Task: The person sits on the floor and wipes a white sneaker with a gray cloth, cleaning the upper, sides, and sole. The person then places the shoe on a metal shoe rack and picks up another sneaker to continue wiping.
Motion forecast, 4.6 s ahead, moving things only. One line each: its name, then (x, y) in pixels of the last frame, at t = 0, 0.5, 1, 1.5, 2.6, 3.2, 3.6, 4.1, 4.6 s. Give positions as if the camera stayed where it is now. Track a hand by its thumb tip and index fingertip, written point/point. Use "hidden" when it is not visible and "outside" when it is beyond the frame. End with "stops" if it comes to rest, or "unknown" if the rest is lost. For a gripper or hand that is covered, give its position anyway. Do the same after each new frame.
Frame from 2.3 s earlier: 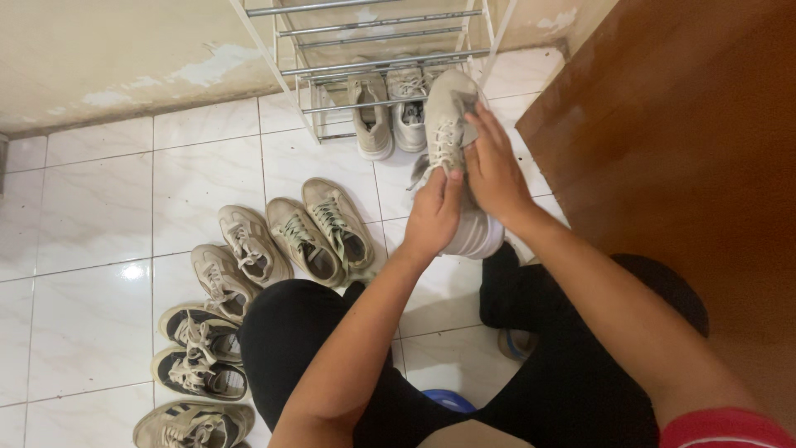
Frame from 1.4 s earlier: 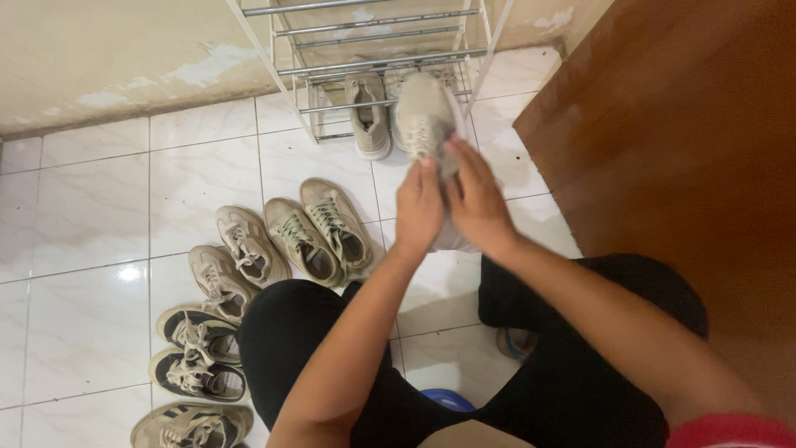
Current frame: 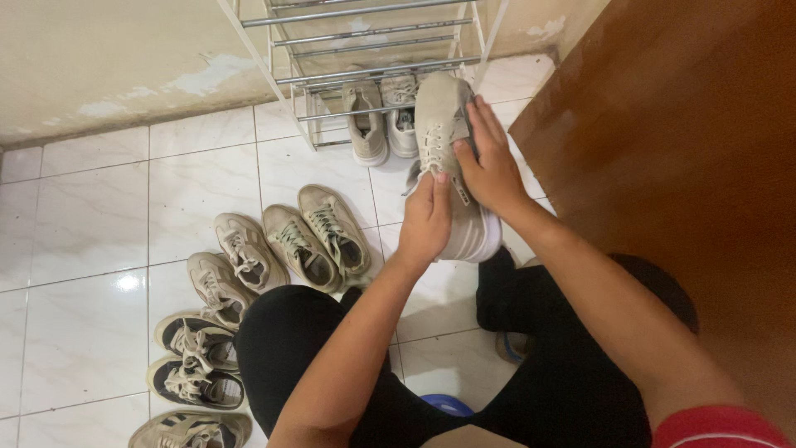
off-white lace-up sneaker: (449, 167) (416, 168) (444, 186) (449, 192) (427, 163) (462, 169) (404, 152) (450, 172) (407, 166)
small gray cloth: (469, 118) (425, 169) (452, 155) (450, 155) (441, 176) (492, 110) (430, 188) (471, 136) (430, 186)
left hand: (444, 176)/(448, 190) (405, 164)/(423, 165) (432, 171)/(443, 184) (438, 179)/(447, 191) (413, 164)/(422, 177) (457, 185)/(453, 198) (400, 157)/(411, 171) (445, 181)/(448, 195) (402, 167)/(414, 177)
right hand: (458, 143)/(468, 104) (433, 190)/(427, 157) (451, 171)/(454, 144) (452, 171)/(452, 145) (443, 198)/(448, 158) (479, 146)/(498, 105) (436, 215)/(436, 172) (466, 159)/(476, 126) (436, 201)/(440, 166)

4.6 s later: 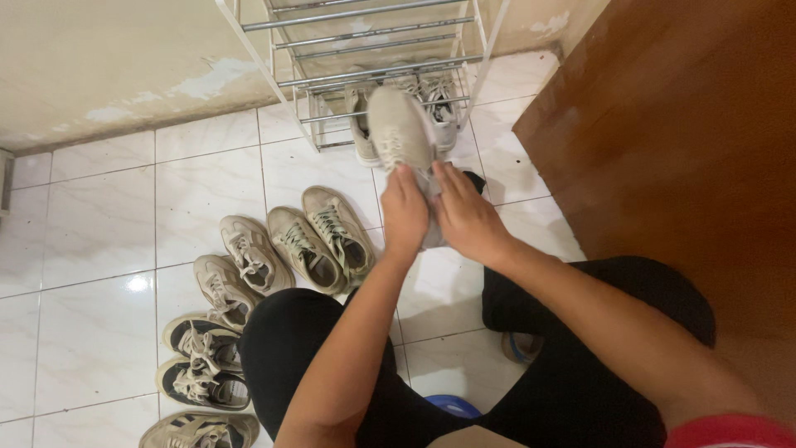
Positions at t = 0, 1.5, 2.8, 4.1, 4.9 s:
off-white lace-up sneaker: (408, 164) (409, 171) (440, 183) (433, 166) (450, 182)
small gray cloth: (432, 184) (428, 191) (450, 157) (444, 178) (454, 162)
left hand: (403, 166)/(415, 175) (399, 164)/(418, 173) (433, 173)/(444, 186) (423, 172)/(431, 182) (442, 194)/(440, 202)
right hand: (438, 200)/(441, 164) (437, 214)/(433, 177) (451, 177)/(452, 143) (446, 203)/(449, 161) (453, 195)/(449, 158)

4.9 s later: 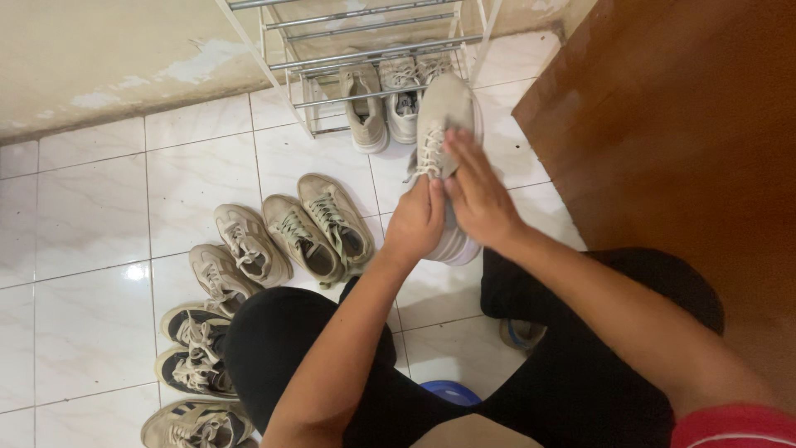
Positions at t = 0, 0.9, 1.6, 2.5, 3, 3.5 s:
off-white lace-up sneaker: (448, 168) (441, 163) (415, 136) (399, 148) (460, 168) (402, 146)
small gray cloth: (451, 147) (445, 148) (433, 171) (425, 181) (477, 110) (426, 182)
left hand: (440, 181)/(437, 189) (433, 176)/(431, 185) (415, 162)/(417, 173) (394, 159)/(405, 171) (456, 189)/(451, 204) (400, 161)/(412, 175)
right hand: (450, 181)/(447, 143) (448, 179)/(449, 131) (439, 196)/(439, 147) (432, 204)/(429, 161) (474, 131)/(477, 92) (432, 208)/(431, 163)

